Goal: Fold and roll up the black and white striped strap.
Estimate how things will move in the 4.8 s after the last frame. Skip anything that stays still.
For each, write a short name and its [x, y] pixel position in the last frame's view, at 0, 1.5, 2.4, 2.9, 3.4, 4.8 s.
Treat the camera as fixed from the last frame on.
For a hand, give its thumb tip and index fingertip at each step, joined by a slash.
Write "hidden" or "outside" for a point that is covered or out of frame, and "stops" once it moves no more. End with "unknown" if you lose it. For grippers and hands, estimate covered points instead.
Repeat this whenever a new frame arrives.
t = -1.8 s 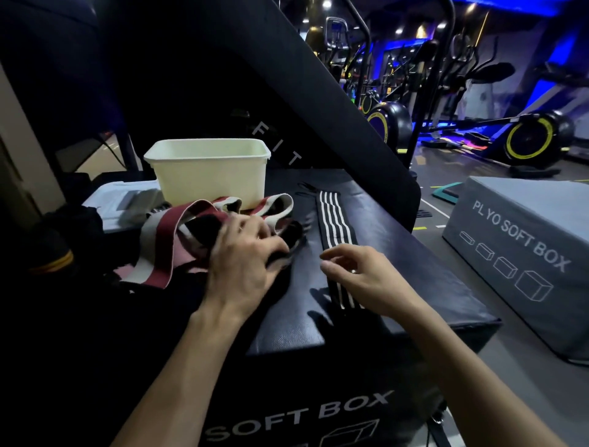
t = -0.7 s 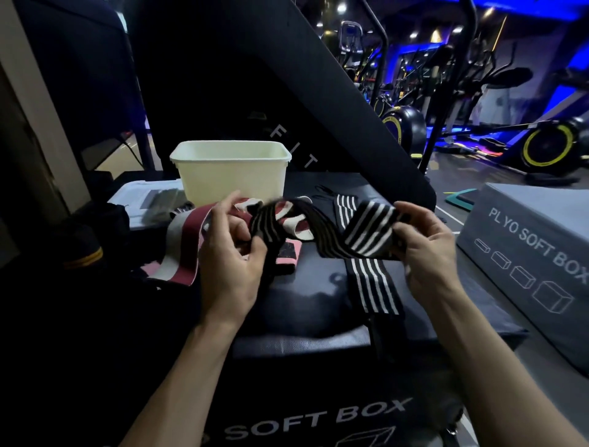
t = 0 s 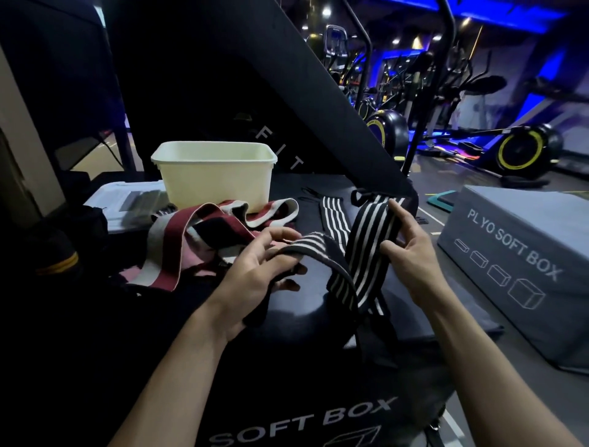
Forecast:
black and white striped strap: [350, 272] [351, 258] [348, 259] [350, 257] [357, 273] [363, 276]
left hand: [297, 257]/[301, 240] [348, 252]/[359, 277] [351, 263]/[356, 282] [357, 279]/[357, 286] [361, 329]/[341, 263] [363, 326]/[364, 306]
right hand: [386, 249]/[389, 202] [353, 220]/[352, 201] [335, 208]/[335, 204] [369, 269]/[373, 263] [376, 332]/[377, 317] [384, 371]/[390, 361]

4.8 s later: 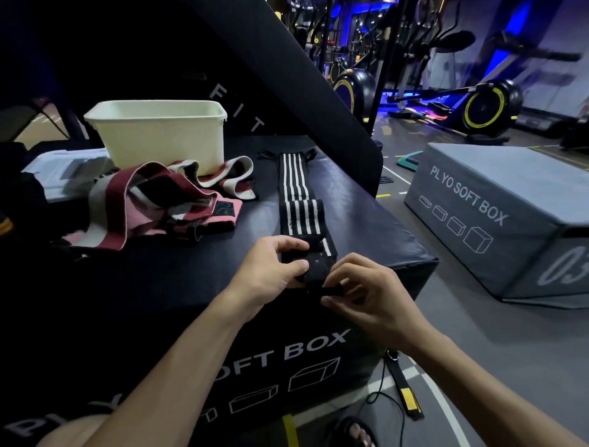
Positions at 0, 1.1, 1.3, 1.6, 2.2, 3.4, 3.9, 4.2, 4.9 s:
black and white striped strap: [303, 217] [302, 209] [301, 207] [301, 208] [298, 198] stops
left hand: [307, 265]/[309, 247] [314, 253]/[319, 245] [317, 250]/[325, 239] [313, 242]/[320, 232] [312, 221]/[317, 211] [317, 227]/[322, 220] [320, 230]/[324, 215] [319, 229]/[325, 218] [326, 237]/[325, 224]
right hand: [323, 299]/[328, 290] [335, 253]/[344, 263] [335, 252]/[344, 255] [334, 248]/[345, 252] [321, 246]/[329, 243] [339, 228]/[346, 224] [344, 227]/[348, 225] [345, 226]/[343, 221] [344, 234]/[341, 228]

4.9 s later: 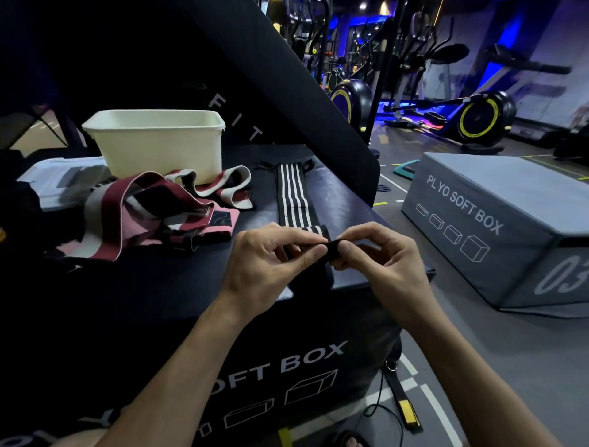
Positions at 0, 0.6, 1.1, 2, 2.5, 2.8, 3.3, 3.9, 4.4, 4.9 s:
black and white striped strap: [298, 214] [305, 218] [311, 224] [314, 229] [307, 226] stops
left hand: [322, 250]/[322, 237] [296, 204]/[283, 199] [301, 196]/[300, 189] [314, 210]/[313, 207] [315, 310]/[329, 269] [324, 294]/[322, 281] [324, 293]/[323, 289] [322, 295]/[328, 282] [329, 305]/[328, 295] [325, 302]/[325, 294]
right hand: [341, 247]/[338, 241] [345, 265]/[343, 264] [329, 292]/[331, 293] [336, 295]/[338, 298] [339, 290]/[340, 294] [337, 291]/[336, 295] [339, 290]/[335, 291] [333, 288]/[333, 273] [332, 291]/[331, 290] [329, 301]/[333, 301]

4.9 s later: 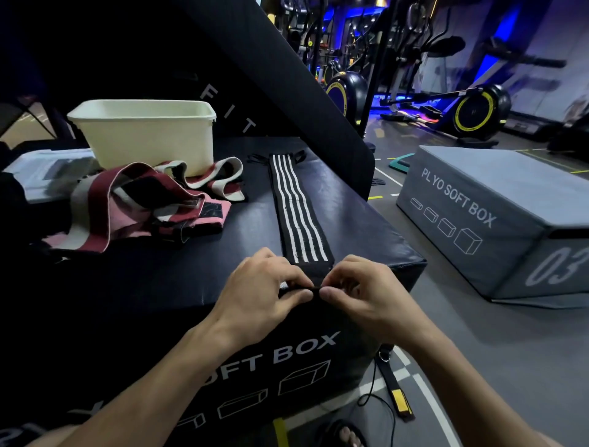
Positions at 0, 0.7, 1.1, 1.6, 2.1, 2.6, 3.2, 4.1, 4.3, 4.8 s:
left hand: [315, 292]/[316, 284] [311, 295]/[310, 285] [311, 283]/[310, 281] [313, 288]/[309, 283] [312, 286]/[308, 279] [307, 265]/[303, 269] [308, 287]/[302, 268] [299, 253]/[301, 253] [299, 249]/[302, 253] [305, 239]/[323, 231]
right hand: [320, 291]/[323, 291] [316, 279]/[325, 292] [311, 280]/[322, 289] [314, 282]/[334, 282] [318, 279]/[325, 280] [320, 266]/[325, 278] [314, 262]/[326, 276] [312, 264]/[314, 257] stops

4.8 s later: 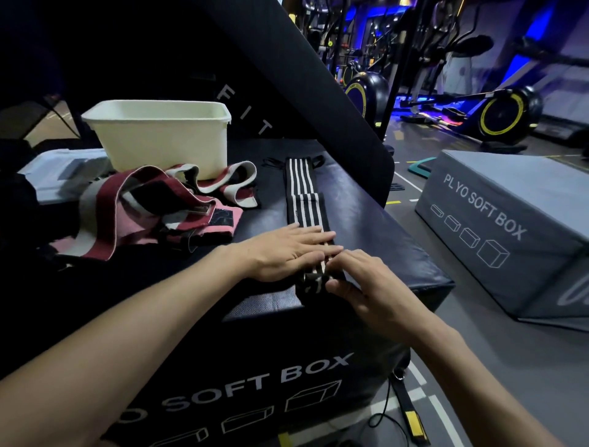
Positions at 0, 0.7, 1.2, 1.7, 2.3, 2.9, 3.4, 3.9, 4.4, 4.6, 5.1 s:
black and white striped strap: [307, 219] [308, 230] [308, 242] stops
left hand: [320, 254]/[339, 244] [329, 230]/[332, 232] [328, 229]/[331, 229] [328, 231]/[340, 226] [328, 230]/[339, 226] [328, 235]/[339, 228] [333, 235]/[333, 233] [333, 232]/[335, 227] [327, 237]/[334, 227] [331, 232]/[334, 228] [333, 232]/[334, 231]
right hand: [325, 283]/[327, 279] [326, 268]/[318, 269] [316, 260]/[325, 282] [305, 259]/[317, 261] [307, 276]/[313, 261] [310, 258]/[323, 277] [311, 261]/[314, 264] [304, 247]/[314, 270] [303, 248]/[302, 246] [296, 252]/[307, 255] [303, 272]/[310, 256]

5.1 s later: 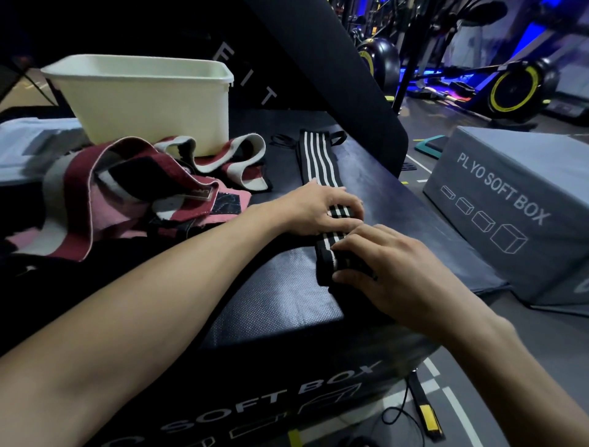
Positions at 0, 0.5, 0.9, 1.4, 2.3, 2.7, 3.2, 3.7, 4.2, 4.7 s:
black and white striped strap: [331, 232] [333, 230] [339, 216] [339, 216] [334, 212] [330, 218] [331, 220] [330, 208] [326, 217] [323, 210]
left hand: [363, 222]/[361, 219] [365, 221]/[361, 219] [357, 227]/[363, 219] [355, 228]/[361, 219] [358, 210]/[350, 200] [349, 204]/[355, 199] [345, 201]/[347, 201] [351, 207]/[349, 198] [346, 205]/[347, 193] [343, 206]/[345, 194]
right hand: [333, 274]/[338, 253] [343, 264]/[333, 239] [341, 243]/[339, 244] [343, 225]/[345, 249] [328, 254]/[339, 230] [341, 256]/[331, 230] [339, 259]/[327, 235] [341, 240]/[333, 235] [340, 237]/[334, 242] [332, 219]/[330, 219]

